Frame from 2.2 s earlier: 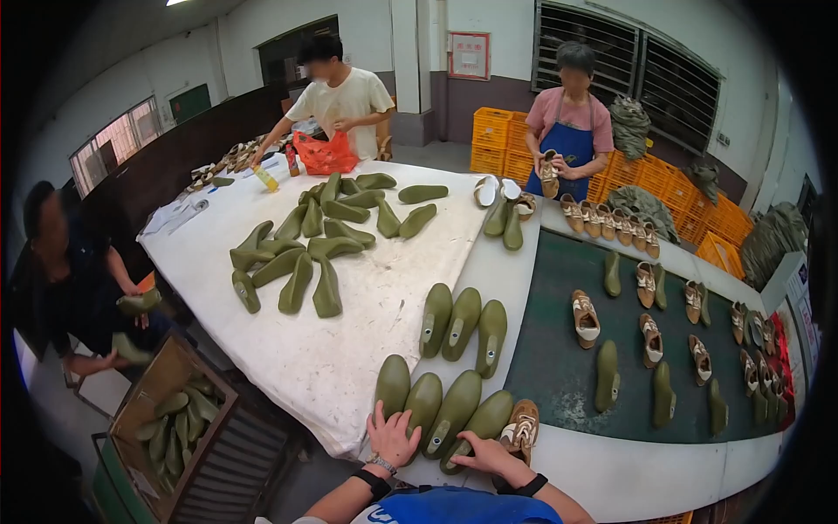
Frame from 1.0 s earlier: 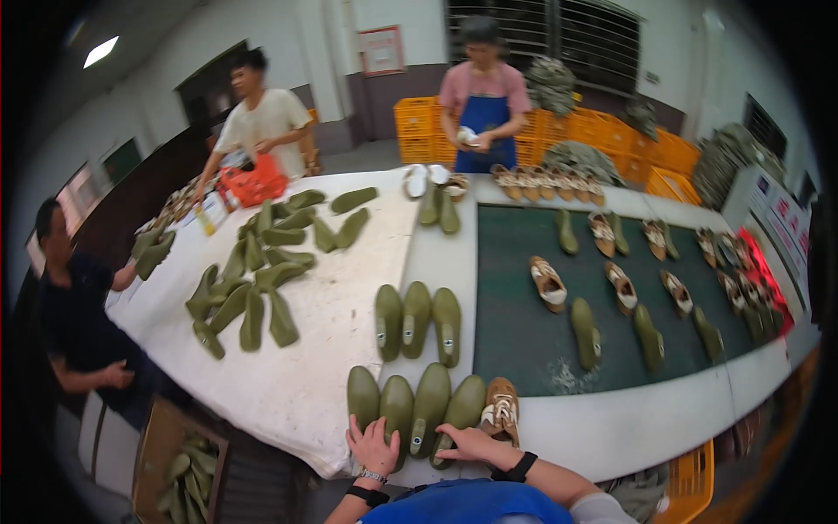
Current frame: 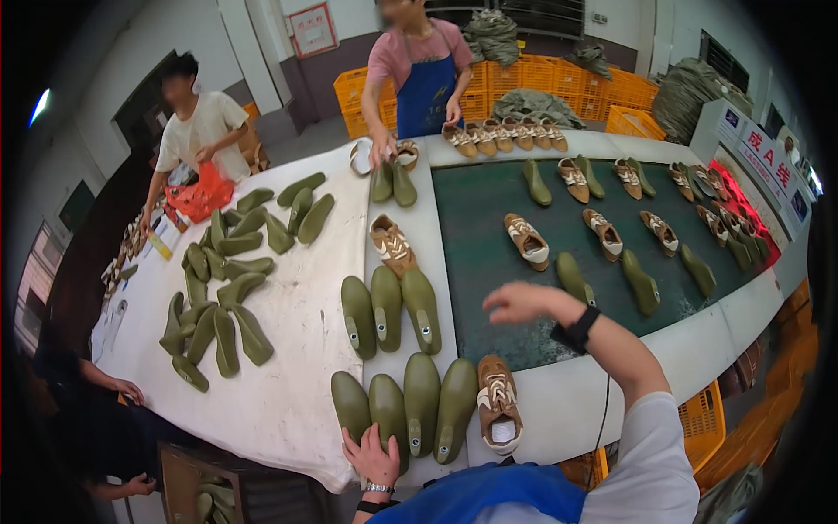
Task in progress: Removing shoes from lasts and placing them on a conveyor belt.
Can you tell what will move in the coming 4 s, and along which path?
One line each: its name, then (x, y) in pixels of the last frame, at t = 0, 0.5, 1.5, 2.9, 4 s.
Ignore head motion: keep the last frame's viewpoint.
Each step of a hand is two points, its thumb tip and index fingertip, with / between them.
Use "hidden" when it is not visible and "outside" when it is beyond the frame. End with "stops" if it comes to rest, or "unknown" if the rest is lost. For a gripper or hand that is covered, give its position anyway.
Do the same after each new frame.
brown and white sneaker: (392, 244) (384, 244) (579, 433) (573, 390) (540, 411)
left hand: (391, 440)/(374, 427) (395, 452)/(375, 438) (510, 426)/(516, 398) (514, 396)/(530, 382) (516, 415)/(517, 392)
right hand: (492, 322)/(485, 309) (400, 277)/(414, 269) (581, 391)/(594, 370) (550, 405)/(546, 400) (561, 397)/(559, 386)

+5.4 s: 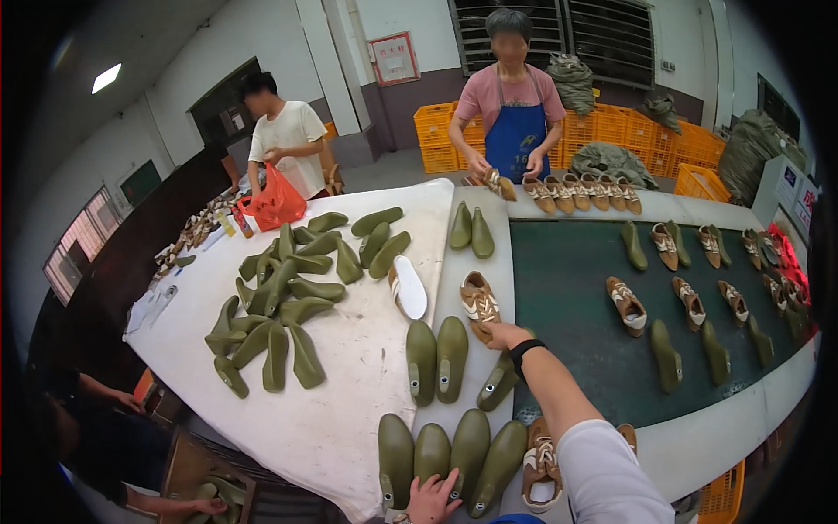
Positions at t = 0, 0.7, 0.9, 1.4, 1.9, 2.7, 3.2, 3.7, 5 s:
brown and white sneaker: (481, 305) (478, 321) (475, 432) (548, 448) (535, 445) (550, 449) (594, 455) (574, 476) (574, 476)
green shoe last: (499, 380) (499, 380) (499, 380) (499, 380) (499, 380) (499, 380) (499, 380) (499, 380) (520, 354)
left hand: (460, 500)/(455, 469) (439, 485)/(435, 461) (426, 437)/(435, 413) (502, 450)/(495, 445) (515, 472)/(514, 460) (514, 469)/(527, 466) (468, 478)/(474, 452) (442, 485)/(446, 464) (517, 370)/(510, 344)
right hand: (488, 344)/(482, 322) (496, 351)/(498, 341) (527, 448)/(522, 438) (523, 484)/(528, 463) (552, 470)/(540, 461) (571, 458)/(581, 447) (604, 460)/(607, 448) (660, 409)/(659, 397) (646, 350)/(643, 336)

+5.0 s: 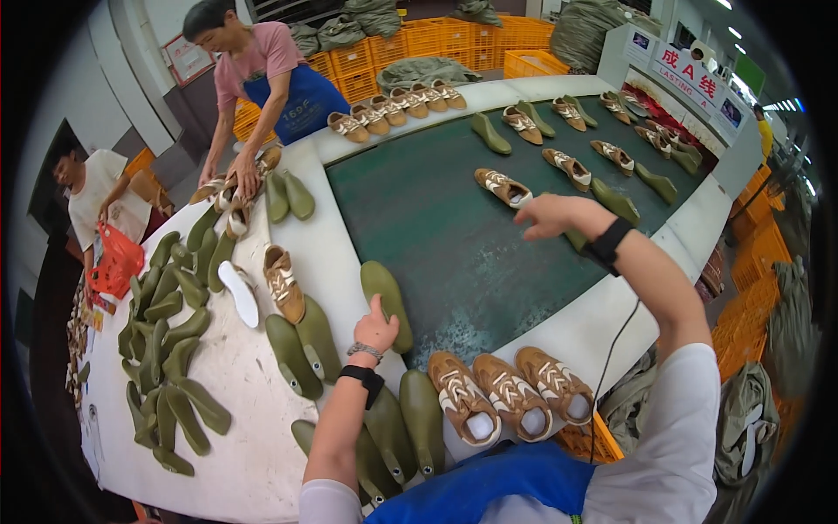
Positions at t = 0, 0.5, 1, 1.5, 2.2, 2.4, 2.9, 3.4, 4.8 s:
brown and white sneaker: (283, 282) (283, 282) (283, 282) (283, 282) (293, 279) (290, 278) (362, 408) (344, 420) (515, 363)
green shoe last: (386, 304) (442, 291) (490, 274) (510, 265) stops
green shoe last: (318, 338) (318, 338) (318, 338) (367, 328) (398, 321) (397, 321) (418, 291) stops
left hand: (394, 319)/(374, 295) (427, 320)/(415, 293) (321, 362)/(301, 339) (366, 329)/(350, 317) (321, 301)/(297, 275) (316, 305)/(283, 284) (321, 409)/(330, 366) (346, 413)/(300, 395) (193, 312)/(191, 308)
right hand: (523, 247)/(513, 232) (453, 309)/(457, 289) (500, 292)/(504, 274) (370, 365)/(354, 317) (402, 352)/(395, 310) (402, 350)/(396, 310) (401, 365)/(351, 361) (370, 374)/(353, 364) (558, 344)/(562, 344)

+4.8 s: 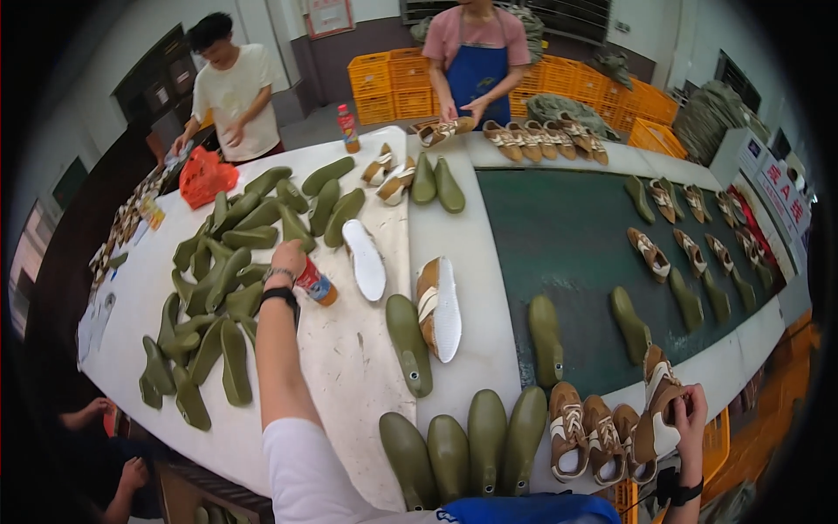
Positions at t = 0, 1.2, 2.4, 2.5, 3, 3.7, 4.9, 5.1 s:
brown and white sneaker: (659, 403) hidden (694, 459) (689, 447) (684, 431) (629, 301) (639, 269) (639, 269)
red-labelled drink bottle: (312, 279) (716, 388) stops
left hand: (296, 258)/(293, 253) (731, 373)/(734, 367) (667, 435)/(675, 413) (662, 442)/(678, 427) (639, 451)/(652, 451) (554, 410)/(563, 383) (552, 485)/(564, 461) (609, 475)/(624, 451)
right hand: (677, 397)/(679, 398) (714, 516)/(719, 513) (667, 491)/(675, 489) (676, 467)/(689, 453) (688, 439)/(708, 411) (628, 327)/(626, 311) (642, 462)/(641, 440) (648, 446)/(651, 426)

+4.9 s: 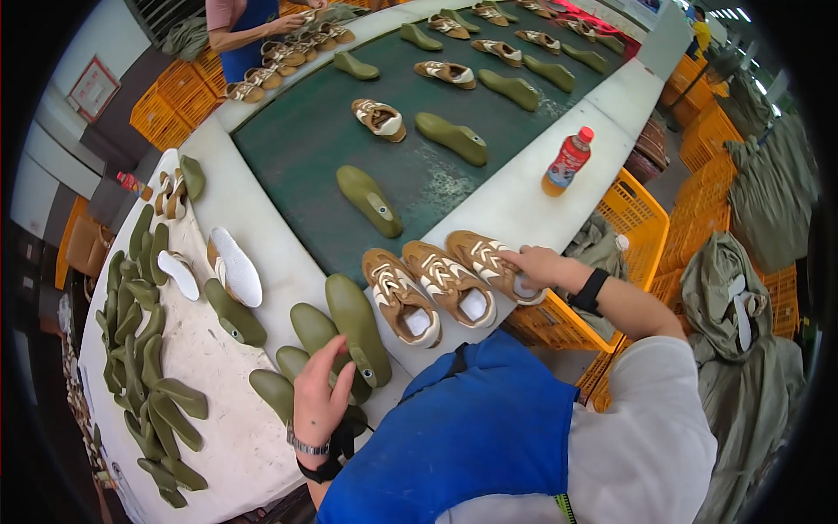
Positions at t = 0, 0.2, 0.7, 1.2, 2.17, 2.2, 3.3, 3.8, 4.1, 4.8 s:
brown and white sneaker: (495, 266) (485, 261) (401, 278) (347, 220) (329, 151) stops
brown and white sneaker: (233, 267) (233, 267) (233, 267) (233, 267) (233, 267) (233, 267) (388, 231) (458, 206) (476, 243) (439, 247)
left hand: (353, 368)/(344, 341) (418, 332)/(414, 300) (381, 283)/(372, 280) (337, 294)/(309, 269) (319, 382)/(301, 364) (316, 384)/(299, 365) (298, 268)/(300, 240) (320, 294)/(304, 261) (254, 316)/(241, 302) (187, 293)/(185, 299)
right hand: (523, 285)/(506, 263) (514, 267)/(501, 245) (422, 286)/(413, 251) (369, 257)/(357, 241) (430, 244)/(411, 239) (442, 252)/(422, 246) (456, 210)/(414, 222) (484, 261)/(490, 227) (515, 289)/(502, 262) (487, 256)/(480, 242)

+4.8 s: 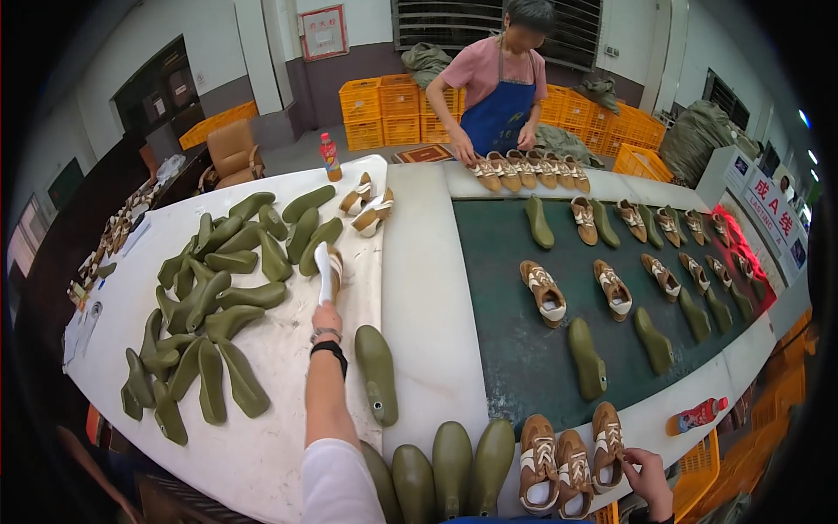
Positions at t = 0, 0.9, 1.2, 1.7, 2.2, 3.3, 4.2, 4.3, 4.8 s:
brown and white sneaker: (329, 272) (594, 456) (626, 474) (627, 475) (636, 478) (631, 484) outside outside (477, 483)
green shoe last: (491, 466) (491, 466) (491, 466) (491, 466) (491, 466) (491, 466) (490, 449) (492, 457) (533, 356)
left hand: (335, 300)/(325, 300) (539, 376)/(534, 374) (581, 476)/(603, 452) (589, 464)/(596, 447) (583, 464)/(599, 441) (582, 472)/(596, 457) outside/(330, 520) outside/(342, 514) (404, 482)/(404, 470)
right hand: (625, 466)/(626, 454) (604, 463)/(612, 429) (604, 467)/(617, 442) (600, 474)/(605, 459) (603, 486)/(600, 489) (604, 485)/(616, 466) (467, 509)/(474, 497) (484, 496)/(486, 489) (537, 387)/(534, 386)

